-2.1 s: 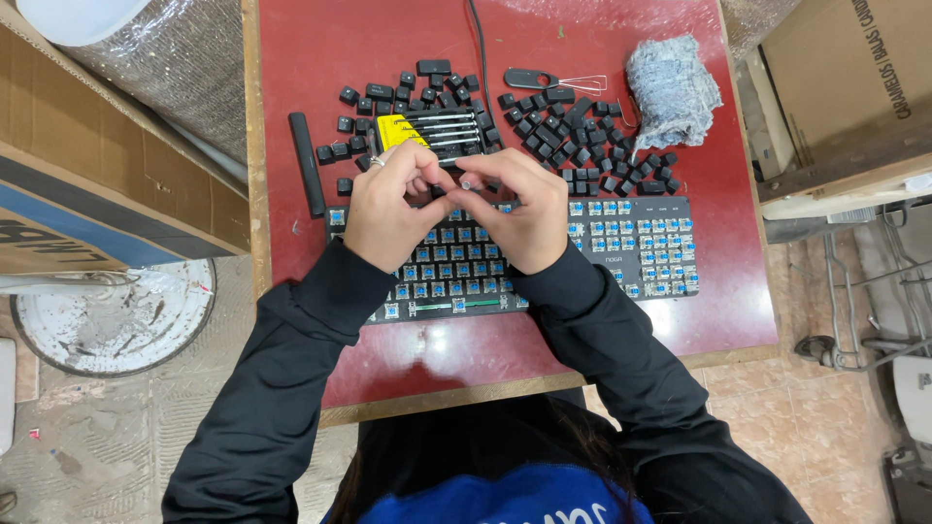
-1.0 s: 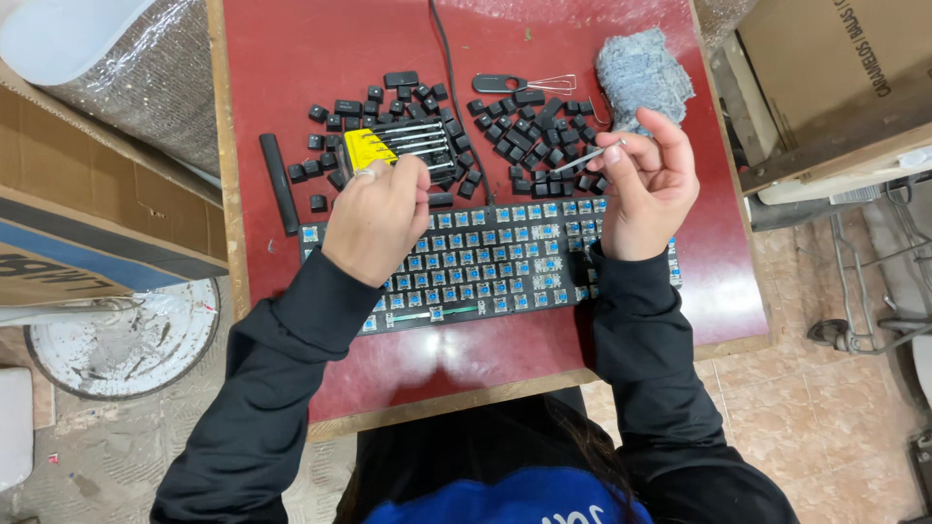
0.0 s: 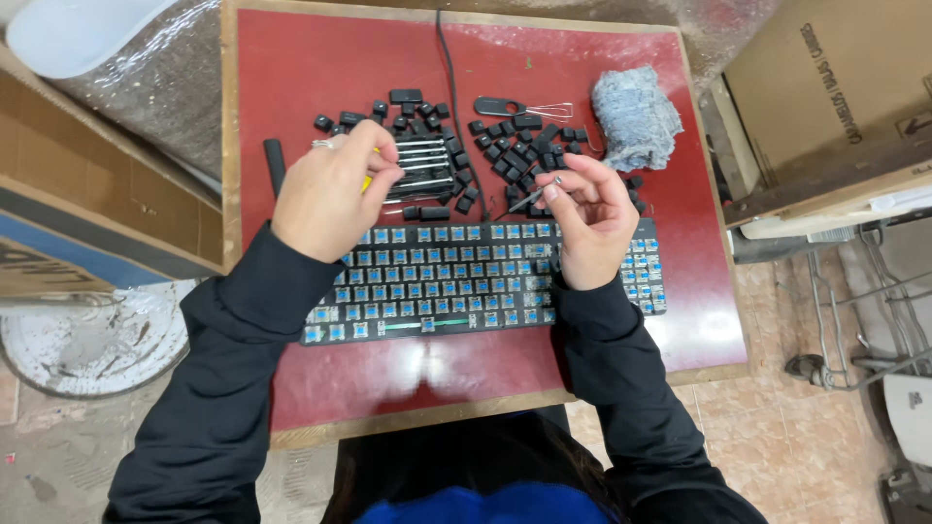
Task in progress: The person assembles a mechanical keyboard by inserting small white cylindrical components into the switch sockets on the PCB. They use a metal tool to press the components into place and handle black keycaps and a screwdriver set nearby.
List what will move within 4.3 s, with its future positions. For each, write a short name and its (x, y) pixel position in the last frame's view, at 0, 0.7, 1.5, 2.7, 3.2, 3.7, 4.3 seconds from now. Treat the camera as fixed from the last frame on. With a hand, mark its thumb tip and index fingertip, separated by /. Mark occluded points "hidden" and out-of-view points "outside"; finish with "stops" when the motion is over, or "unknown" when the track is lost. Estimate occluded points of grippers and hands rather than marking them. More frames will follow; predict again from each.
small silver precision screwdriver: (527, 199) (320, 208) (312, 215) (301, 217) (296, 215) (302, 224) (313, 214)
left hand: (397, 178)/(390, 166) (308, 222)/(308, 202) (319, 225)/(308, 196) (317, 220)/(297, 203) (315, 215)/(271, 223) (318, 226)/(282, 221) (315, 223)/(285, 228)
right hand: (545, 184)/(567, 155) (315, 207)/(302, 193) (312, 205)/(295, 200) (297, 206)/(282, 211) (292, 212)/(281, 205) (300, 210)/(287, 215) (306, 215)/(274, 167)

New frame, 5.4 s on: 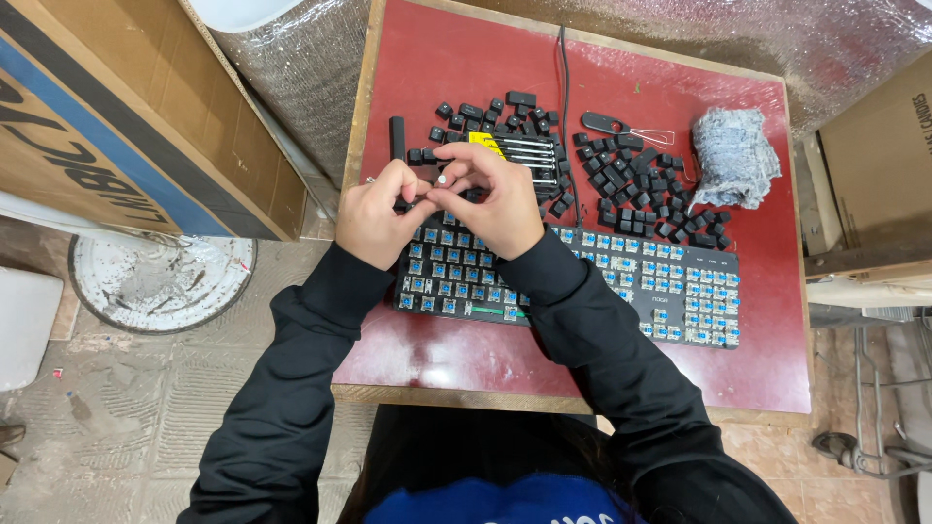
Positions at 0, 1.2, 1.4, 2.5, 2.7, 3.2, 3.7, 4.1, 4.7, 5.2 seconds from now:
small silver precision screwdriver: (440, 182) (444, 178) (458, 173) (686, 218) (717, 226) (743, 237) (749, 242) (748, 242) (783, 238) (743, 241)
left hand: (434, 193)/(404, 202) (425, 218)/(412, 185) (425, 218)/(417, 186) (524, 214)/(517, 205) (578, 209)/(574, 205) (590, 195)/(591, 189) (594, 195)/(593, 190) (570, 188)/(569, 185) (545, 199)/(525, 203) (532, 189)/(548, 156)
right hand: (431, 194)/(437, 148) (449, 180)/(461, 110) (460, 172)/(474, 103) (695, 208)/(759, 158) (732, 215)/(786, 174) (771, 223)/(816, 190) (775, 227)/(823, 191) (770, 227)/(819, 191) (802, 224)/(822, 225) (743, 238)/(754, 234)

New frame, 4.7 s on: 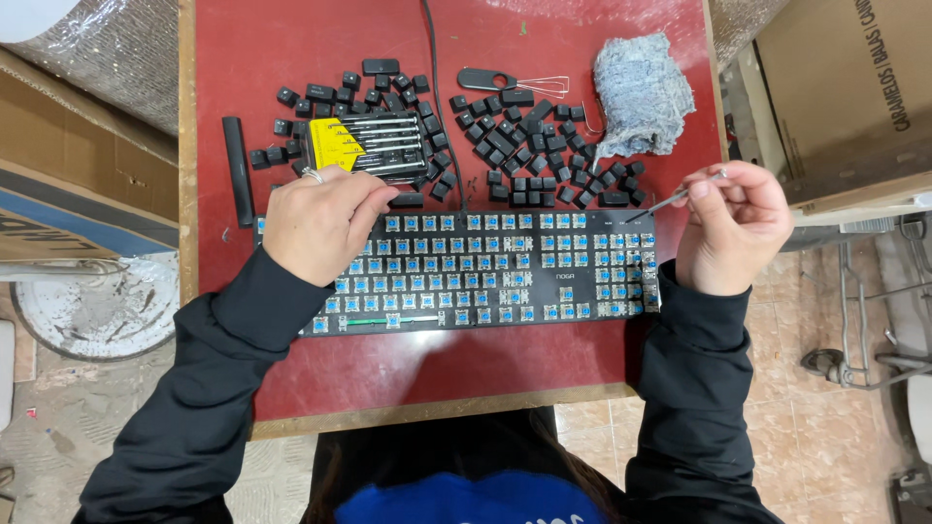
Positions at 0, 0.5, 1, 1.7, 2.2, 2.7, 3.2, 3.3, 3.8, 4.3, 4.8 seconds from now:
small silver precision screwdriver: (676, 196) (623, 210) (556, 234) (559, 252) (528, 255) (519, 252) (382, 259) (374, 257) (378, 261) (379, 263) (388, 266)
left hand: (394, 194)/(375, 200) (355, 191)/(353, 152) (343, 190)/(276, 120) (314, 202)/(320, 207) (244, 212)/(250, 203) (259, 213)/(261, 212) (292, 222)/(294, 219) (299, 229)/(301, 226) (309, 236)/(318, 231) (374, 263)/(384, 250) (393, 271)/(391, 271)
right hand: (694, 177)/(716, 176) (623, 206)/(634, 200) (570, 225)/(568, 222) (554, 250)/(564, 248) (525, 251)/(524, 250) (513, 249)/(516, 243) (382, 255)/(376, 262) (375, 256)/(367, 260) (374, 253)/(360, 263) (373, 267)/(380, 280) (376, 274)/(387, 275)

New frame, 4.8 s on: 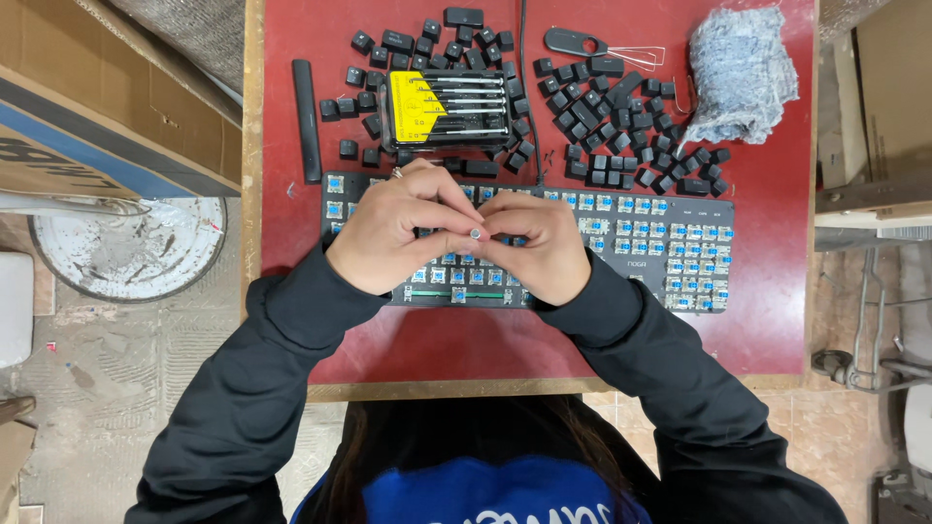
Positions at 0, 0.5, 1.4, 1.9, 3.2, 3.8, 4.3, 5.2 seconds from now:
left hand: (481, 242)/(480, 241) (480, 236)/(474, 235) (477, 241)/(478, 244) (486, 237)/(471, 236) (475, 238)/(470, 236) (475, 239)/(467, 243) (480, 240)/(476, 229) (478, 229)/(463, 226)
right hand: (459, 243)/(469, 244) (455, 237)/(462, 245) (455, 243)/(469, 250) (451, 240)/(467, 244) (457, 253)/(463, 186) (467, 249)/(462, 185) (461, 248)/(464, 188) (464, 245)/(466, 178)

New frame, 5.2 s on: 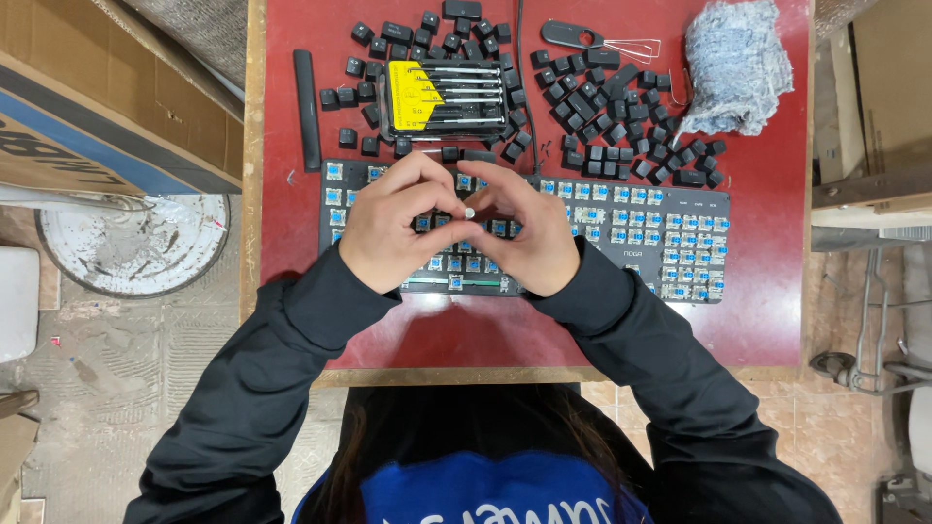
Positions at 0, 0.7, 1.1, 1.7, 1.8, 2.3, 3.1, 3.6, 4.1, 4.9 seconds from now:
small silver precision screwdriver: (469, 215) (591, 182) (649, 187) (669, 179) (668, 181) (578, 202) (349, 211) (353, 203) (354, 213) (349, 214)
left hand: (476, 215)/(461, 212) (463, 224)/(449, 239) (449, 210)/(448, 231) (552, 134)/(535, 136) (557, 125)/(538, 135) (427, 144)/(412, 153) (324, 168)/(337, 168) (348, 211)/(346, 199) (346, 212)/(357, 203) (356, 215)/(351, 206)
right hand: (461, 232)/(463, 165) (566, 200)/(609, 127) (620, 196)/(680, 131) (636, 192)/(702, 130) (635, 193)/(699, 132) (563, 206)/(594, 152) (340, 221)/(340, 215) (358, 216)/(346, 221) (355, 215)/(344, 221) (329, 220)/(334, 217)

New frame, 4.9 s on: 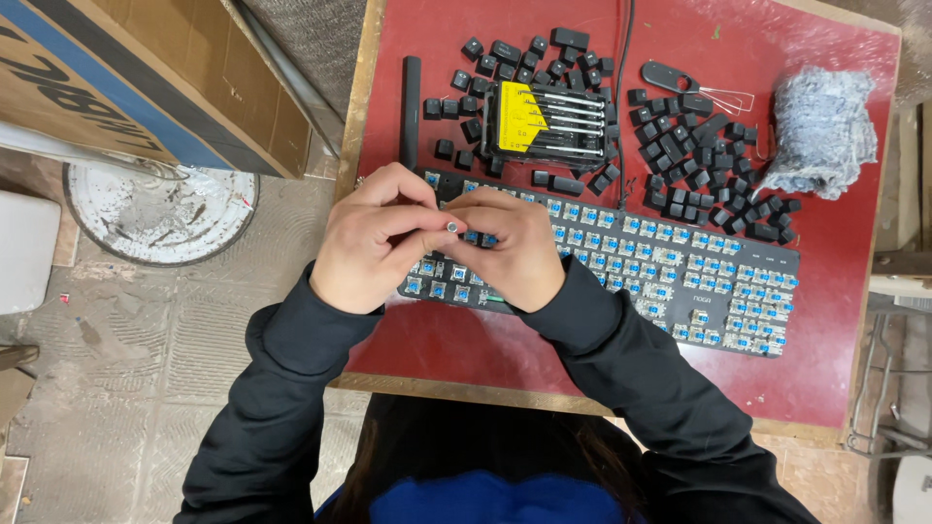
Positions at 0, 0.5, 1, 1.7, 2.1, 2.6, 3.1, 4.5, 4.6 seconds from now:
small silver precision screwdriver: (451, 229) (446, 233) (442, 209) (431, 216) (429, 218) (436, 208) (444, 210) (715, 245) (733, 243)
left hand: (459, 230)/(455, 221) (455, 226)/(444, 226) (449, 220)/(435, 211) (450, 220)/(445, 207) (453, 223)/(434, 213) (452, 219)/(435, 211) (442, 212)/(443, 206) (445, 214)/(454, 228) (493, 201)/(497, 226)
right hand: (431, 231)/(435, 229) (438, 223)/(441, 237) (434, 230)/(437, 175) (432, 235)/(433, 174) (430, 236)/(432, 180) (430, 233)/(435, 170) (437, 232)/(433, 154) (691, 247)/(763, 193) (705, 243)/(782, 195)

